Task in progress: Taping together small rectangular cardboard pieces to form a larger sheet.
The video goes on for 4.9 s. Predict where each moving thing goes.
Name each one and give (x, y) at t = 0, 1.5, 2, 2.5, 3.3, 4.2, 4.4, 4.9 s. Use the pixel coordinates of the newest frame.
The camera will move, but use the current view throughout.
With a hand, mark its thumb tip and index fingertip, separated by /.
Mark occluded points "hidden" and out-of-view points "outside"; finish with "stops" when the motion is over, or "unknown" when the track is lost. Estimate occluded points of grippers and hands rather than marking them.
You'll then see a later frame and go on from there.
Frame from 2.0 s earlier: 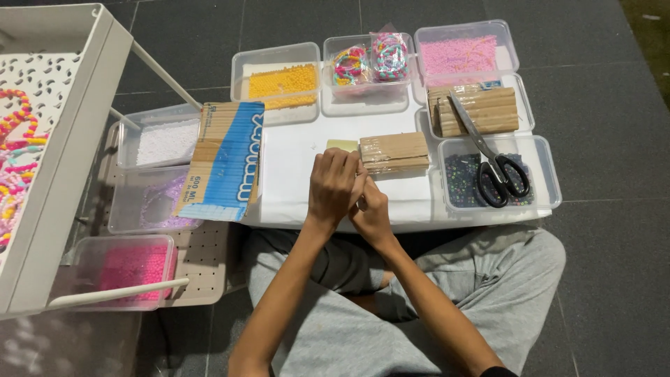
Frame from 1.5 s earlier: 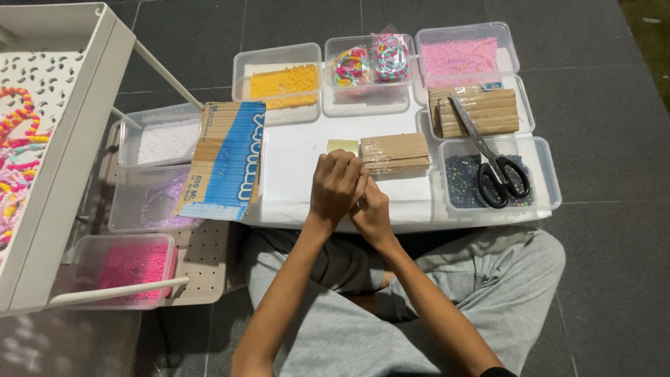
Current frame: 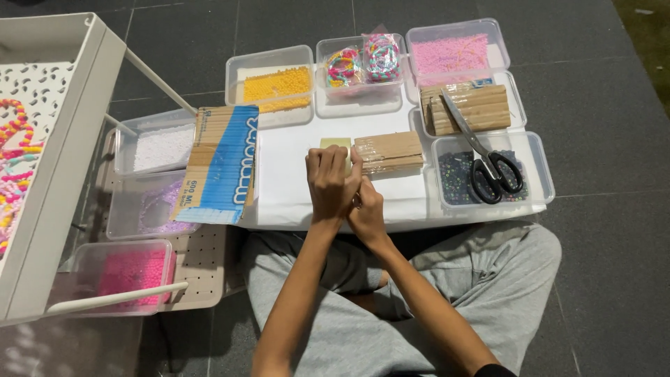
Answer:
roll of clear packing tape: (336, 155) (339, 153) (340, 154) (338, 155) (339, 153) (343, 162) stops
left hand: (351, 149)/(350, 155) (358, 152)/(361, 154) (352, 155)/(359, 158) (348, 160)/(356, 164) (349, 154)/(352, 157) (334, 164)/(346, 156) (330, 161)/(345, 149) (336, 150)/(343, 149)
right hand: (344, 190)/(345, 199) (340, 192)/(348, 200) (337, 198)/(345, 203) (337, 198)/(347, 206) (340, 191)/(346, 201) (338, 190)/(340, 185) stops

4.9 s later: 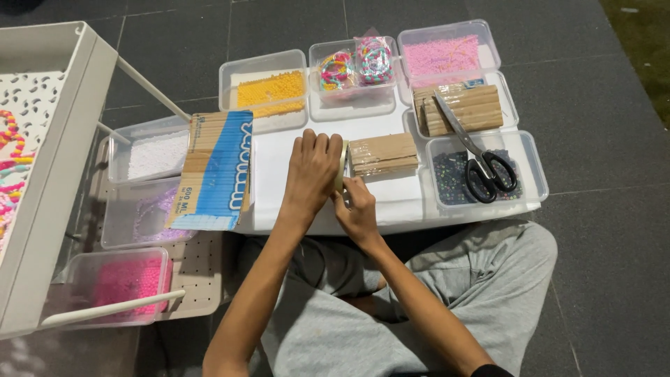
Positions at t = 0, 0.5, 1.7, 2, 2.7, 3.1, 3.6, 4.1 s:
roll of clear packing tape: (339, 164) (332, 162) (338, 161) (336, 162) (333, 158) (333, 156) (333, 150) (331, 151)
left hand: (327, 152)/(334, 150) (338, 170)/(332, 157) (322, 158)/(327, 158) (318, 167)/(327, 166) (349, 165)/(346, 163) (348, 150)/(344, 169) (346, 153)/(355, 153) (340, 159)/(353, 158)

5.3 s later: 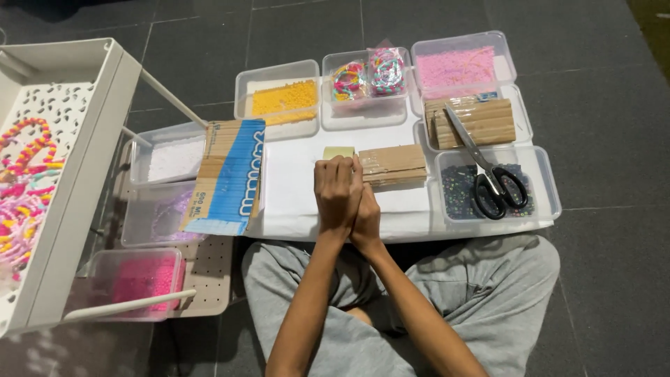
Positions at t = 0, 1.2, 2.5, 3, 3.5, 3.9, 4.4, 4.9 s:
left hand: (354, 155)/(355, 166) (341, 162)/(340, 161) (350, 162)/(350, 157) (357, 160)/(360, 161) (355, 170)/(360, 165) (357, 176)/(361, 170) stops
right hand: (335, 198)/(343, 194) (350, 194)/(347, 197) (339, 196)/(349, 177) (338, 193)/(345, 181) (337, 198)/(344, 191) (335, 201)/(345, 196) (332, 197)/(344, 190) (334, 195)/(343, 186)

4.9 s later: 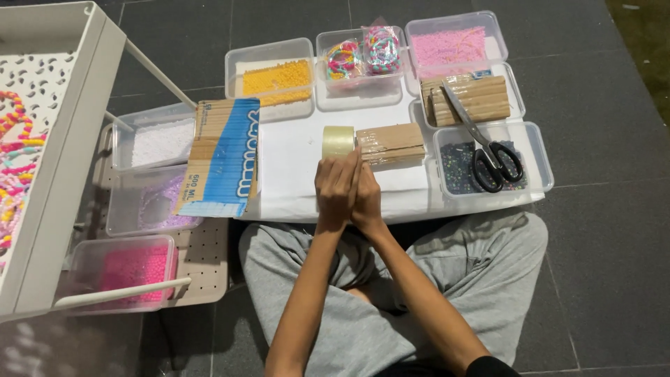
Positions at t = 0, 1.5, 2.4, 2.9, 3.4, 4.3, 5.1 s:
left hand: (363, 157)/(360, 155) (356, 159)/(341, 148) (354, 177)/(337, 160) (353, 182)/(337, 175) (352, 178)/(337, 173) (344, 178)/(337, 178) (349, 178)/(338, 181)
right hand: (334, 181)/(343, 172) (354, 171)/(350, 175) (355, 175)/(347, 168) (351, 169)/(349, 167) (348, 172)/(349, 164) (336, 180)/(344, 169) (335, 179)/(344, 168)

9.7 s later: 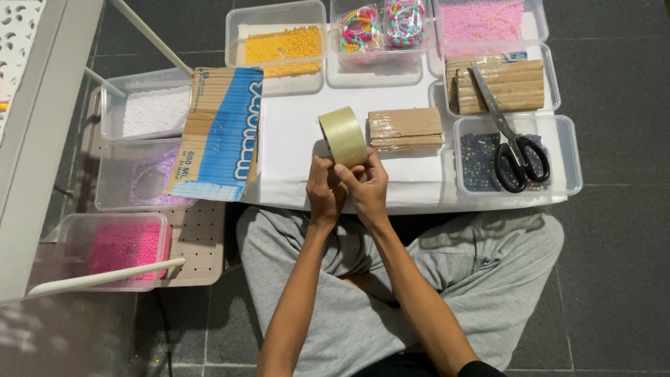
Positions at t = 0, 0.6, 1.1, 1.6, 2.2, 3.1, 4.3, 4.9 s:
left hand: (349, 161)/(343, 169) (351, 164)/(341, 168) (347, 165)/(338, 168) (341, 161)/(346, 149) (339, 159)/(335, 144) (334, 164)/(332, 150) (320, 149)/(323, 149) (325, 151)/(331, 163)
right hand: (336, 170)/(347, 156) (341, 170)/(347, 156) (341, 166)/(347, 153) (355, 159)/(350, 147) (352, 166)/(344, 155) (350, 157)/(342, 146) (343, 156)/(341, 143) (346, 158)/(345, 147)

